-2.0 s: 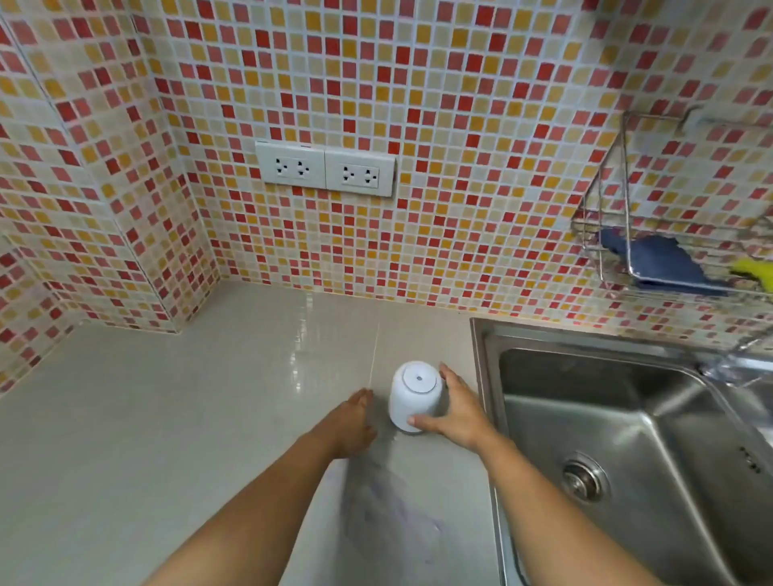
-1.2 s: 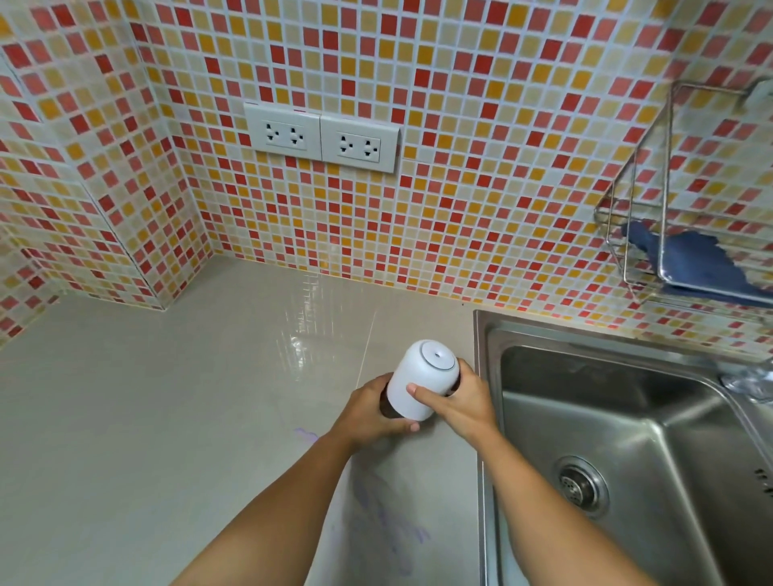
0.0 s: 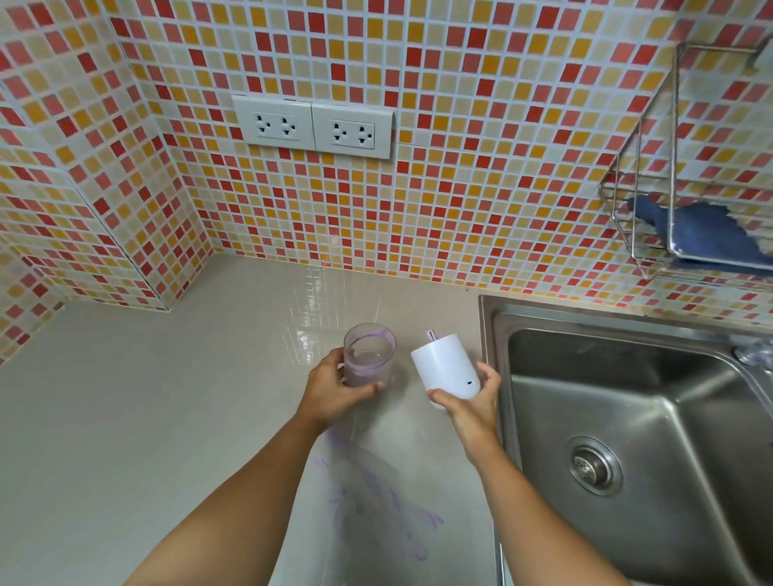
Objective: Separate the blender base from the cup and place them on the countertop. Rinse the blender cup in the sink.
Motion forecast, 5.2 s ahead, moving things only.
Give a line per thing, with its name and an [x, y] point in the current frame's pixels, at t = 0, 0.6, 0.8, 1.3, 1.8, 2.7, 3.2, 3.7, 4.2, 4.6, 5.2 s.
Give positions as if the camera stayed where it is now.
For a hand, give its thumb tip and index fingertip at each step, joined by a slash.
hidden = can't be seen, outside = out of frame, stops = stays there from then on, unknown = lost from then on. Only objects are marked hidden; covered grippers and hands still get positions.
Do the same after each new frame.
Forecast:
white cylindrical blender base: [446, 369] [425, 378] [423, 378] [416, 384] stops
clear plastic blender cup: [368, 355] [347, 348] [346, 329] [536, 304] [688, 403] [677, 398] [714, 394] [733, 394] [748, 399] [760, 399] [752, 401]
thin white-purple blade stick: [431, 336] [426, 375] [424, 375] [423, 374] [423, 374] [423, 374] hidden hidden hidden hidden hidden
left hand: [381, 387]/[361, 352] [361, 378]/[339, 345] [362, 361]/[337, 321] [561, 361]/[535, 281] [693, 443]/[670, 387] [640, 408]/[673, 376] [729, 434]/[699, 382] [763, 432]/[719, 380] [767, 434]/[732, 381] outside/[749, 390] outside/[744, 387]
right hand: [430, 395]/[471, 365] [397, 411]/[438, 379] [392, 417]/[436, 377] [528, 432]/[570, 389] [763, 464]/outside outside outside outside outside outside outside

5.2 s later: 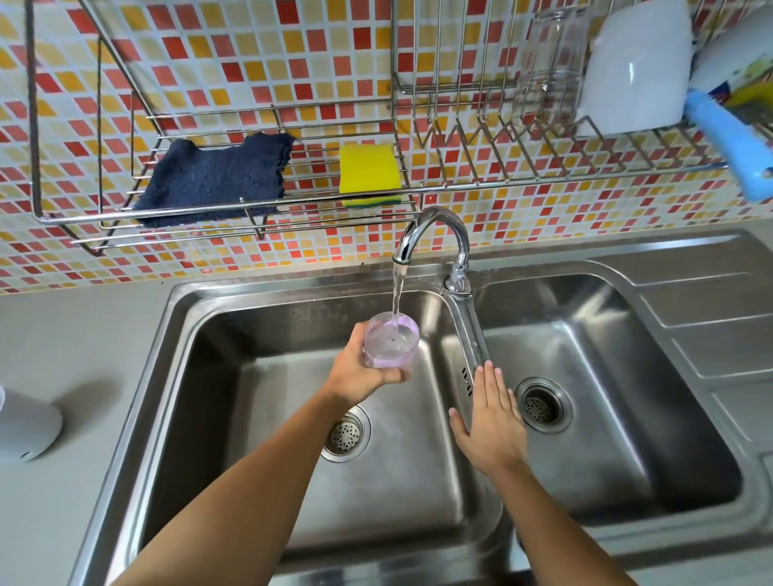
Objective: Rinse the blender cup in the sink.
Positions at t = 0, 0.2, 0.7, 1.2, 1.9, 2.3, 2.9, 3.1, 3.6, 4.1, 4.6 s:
clear plastic blender cup: [390, 341] [387, 334] [385, 341] [379, 341] [374, 330] [376, 325] [360, 359] [359, 354] [354, 329] [339, 348] [232, 357]
yellow sponge with green backing: [370, 173] [370, 173] [370, 173] [370, 173] [370, 173] [370, 173] [370, 173] [370, 173] [370, 173] [370, 173] [357, 162]
left hand: [407, 379]/[390, 327] [406, 373]/[387, 323] [401, 375]/[388, 325] [393, 376]/[381, 324] [387, 363]/[371, 314] [390, 360]/[373, 310] [354, 386]/[354, 330] [339, 380]/[353, 326] [329, 351]/[374, 321] [335, 378]/[332, 313] [257, 412]/[233, 317]
right hand: [456, 407]/[483, 368] [456, 407]/[484, 367] [455, 407]/[484, 367] [454, 405]/[484, 365] [453, 304]/[443, 280] [471, 280]/[465, 277] [472, 377]/[489, 348] [474, 375]/[487, 345] [473, 376]/[483, 344] [478, 341]/[487, 316] [315, 160]/[370, 112]

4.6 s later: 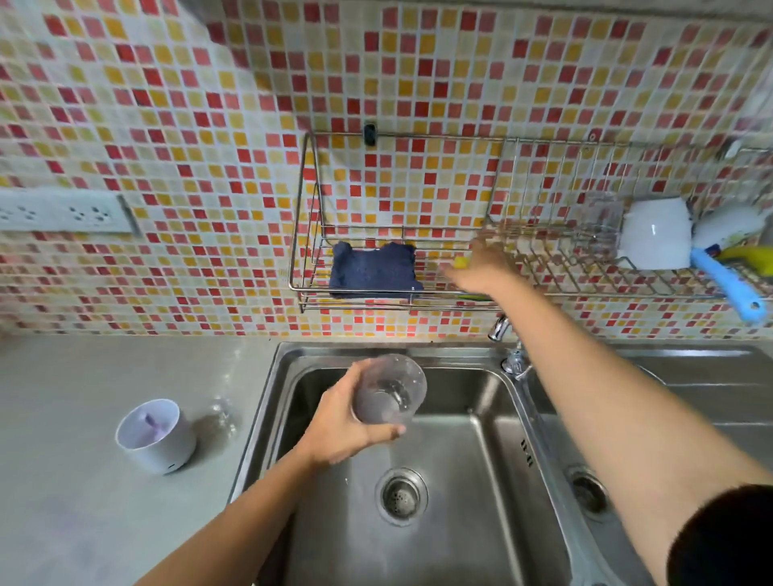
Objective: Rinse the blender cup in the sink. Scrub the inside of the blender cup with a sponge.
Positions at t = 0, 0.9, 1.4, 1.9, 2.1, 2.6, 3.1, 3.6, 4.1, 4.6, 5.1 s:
clear plastic blender cup: [388, 391] [363, 399] [378, 409] [389, 398] [402, 400] [413, 411] [421, 401] [419, 433] [423, 419] [428, 424] [435, 439]
yellow sponge with green backing: [466, 268] [391, 416] [407, 418] [416, 431] [418, 434] [436, 426] [431, 429] [457, 433] [435, 451] [450, 457] [471, 432]
left hand: [406, 433]/[387, 364] [372, 441]/[373, 365] [379, 469]/[384, 369] [395, 441]/[387, 363] [400, 438]/[391, 361] [413, 452]/[421, 369] [421, 440]/[409, 364] [419, 464]/[427, 383] [437, 459]/[420, 376] [444, 460]/[432, 380] [437, 477]/[443, 382]
right hand: [440, 265]/[475, 238] [403, 452]/[382, 410] [419, 421]/[420, 436] [426, 441]/[403, 433] [419, 453]/[408, 436] [451, 435]/[445, 451] [430, 467]/[424, 447] [452, 442]/[456, 451] [457, 469]/[435, 461] [470, 456]/[440, 459] [465, 435]/[475, 451]

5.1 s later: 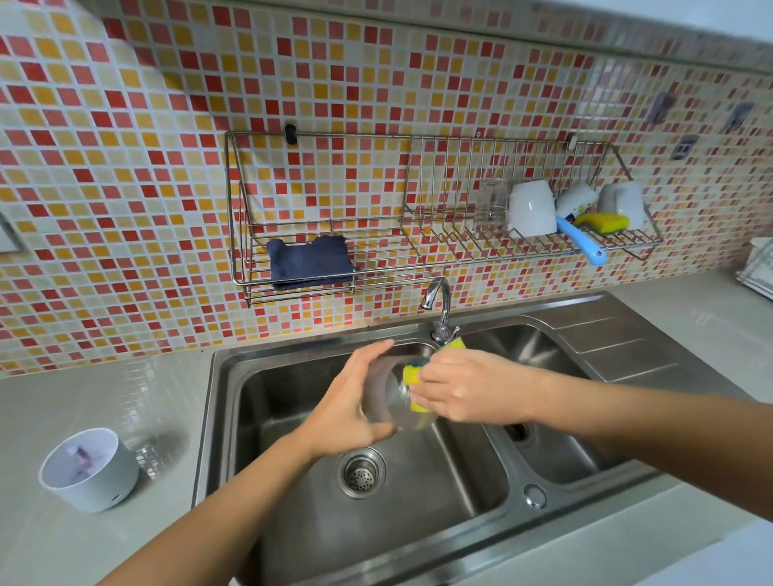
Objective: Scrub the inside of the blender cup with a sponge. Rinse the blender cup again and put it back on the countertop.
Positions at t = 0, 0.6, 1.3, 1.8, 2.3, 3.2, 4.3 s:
clear plastic blender cup: [396, 391] [397, 379] [387, 375] [364, 348] [329, 354] [406, 378] [415, 355]
yellow sponge with green backing: [424, 379] [422, 382] [416, 395] [414, 214] [399, 229] [380, 248] [380, 248]
left hand: [402, 423]/[396, 342] [411, 415]/[393, 344] [396, 409]/[377, 344] [387, 381]/[345, 328] [350, 386]/[308, 329] [440, 404]/[393, 364] [433, 374]/[407, 341]
right hand: [421, 380]/[429, 394] [427, 393]/[433, 405] [433, 406]/[398, 400] [404, 234]/[405, 197] [358, 244]/[374, 219] [449, 360]/[453, 320] [463, 418]/[480, 388]

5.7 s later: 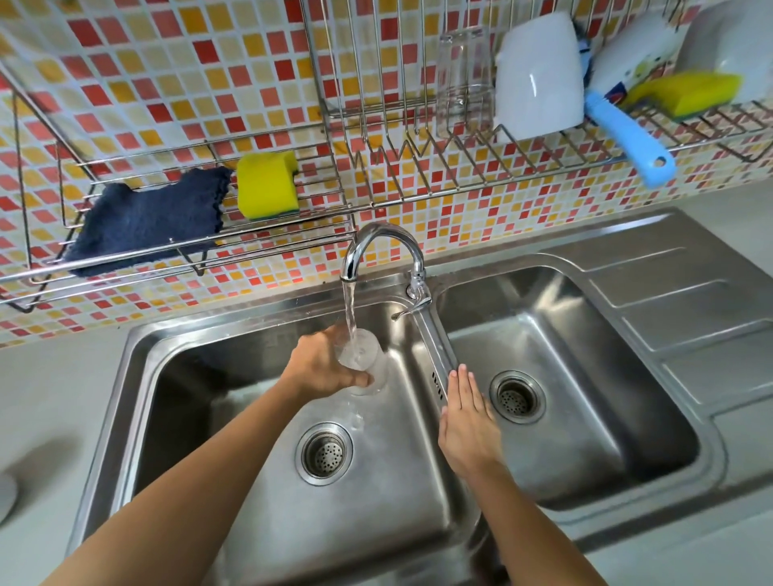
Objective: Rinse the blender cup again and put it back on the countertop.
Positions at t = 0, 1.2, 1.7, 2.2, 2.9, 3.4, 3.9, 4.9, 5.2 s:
clear plastic blender cup: [361, 360] [350, 360] [354, 355] [348, 367] [295, 363] [288, 391] outside outside outside
chrome faucet lever: [407, 312] [406, 309] [417, 289] [428, 294] stops
left hand: [375, 378]/[356, 334] [368, 381]/[339, 332] [375, 379]/[345, 331] [369, 392]/[333, 348] [303, 398]/[335, 356] [304, 424]/[270, 365] outside outside outside
right hand: [450, 410]/[458, 385] [421, 318]/[402, 286] [433, 298]/[418, 287] [439, 399]/[452, 382] [452, 404]/[458, 363] [393, 413]/[404, 374] [72, 501]/[123, 435] outside/[15, 453] outside

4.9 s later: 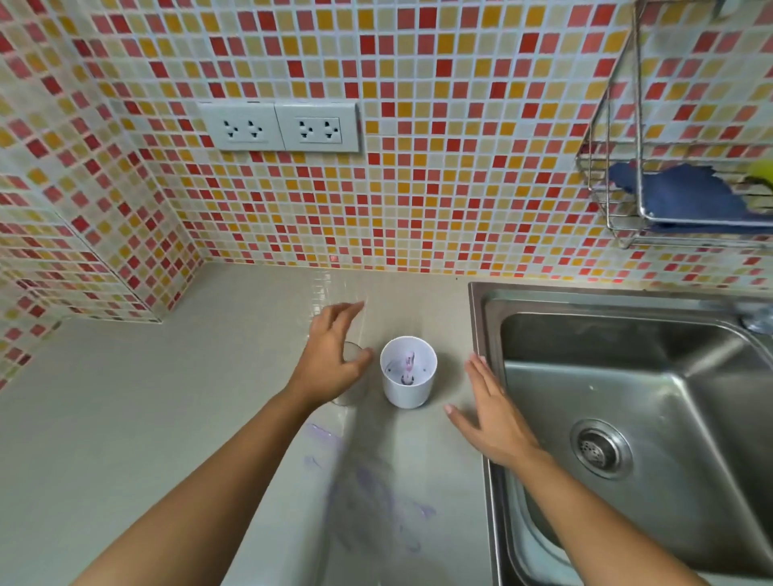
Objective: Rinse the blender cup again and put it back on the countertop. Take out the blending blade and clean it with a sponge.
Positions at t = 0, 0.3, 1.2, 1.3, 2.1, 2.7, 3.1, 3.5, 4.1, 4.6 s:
yellow sponge with green backing: [761, 173] [761, 173] [761, 173] [761, 173] outside outside outside outside outside outside
thin white-purple blade stick: [408, 367] [409, 365] [414, 334] [447, 320] [755, 330] outside outside outside outside outside
left hand: [380, 348]/[371, 306] [409, 353]/[416, 341] [426, 304]/[410, 310] [447, 288]/[433, 298] [734, 295]/[730, 319] outside outside outside outside outside
right hand: [443, 400]/[463, 353] [399, 388]/[426, 333] [419, 382]/[460, 328] [473, 356]/[504, 317] outside outside outside outside outside outside

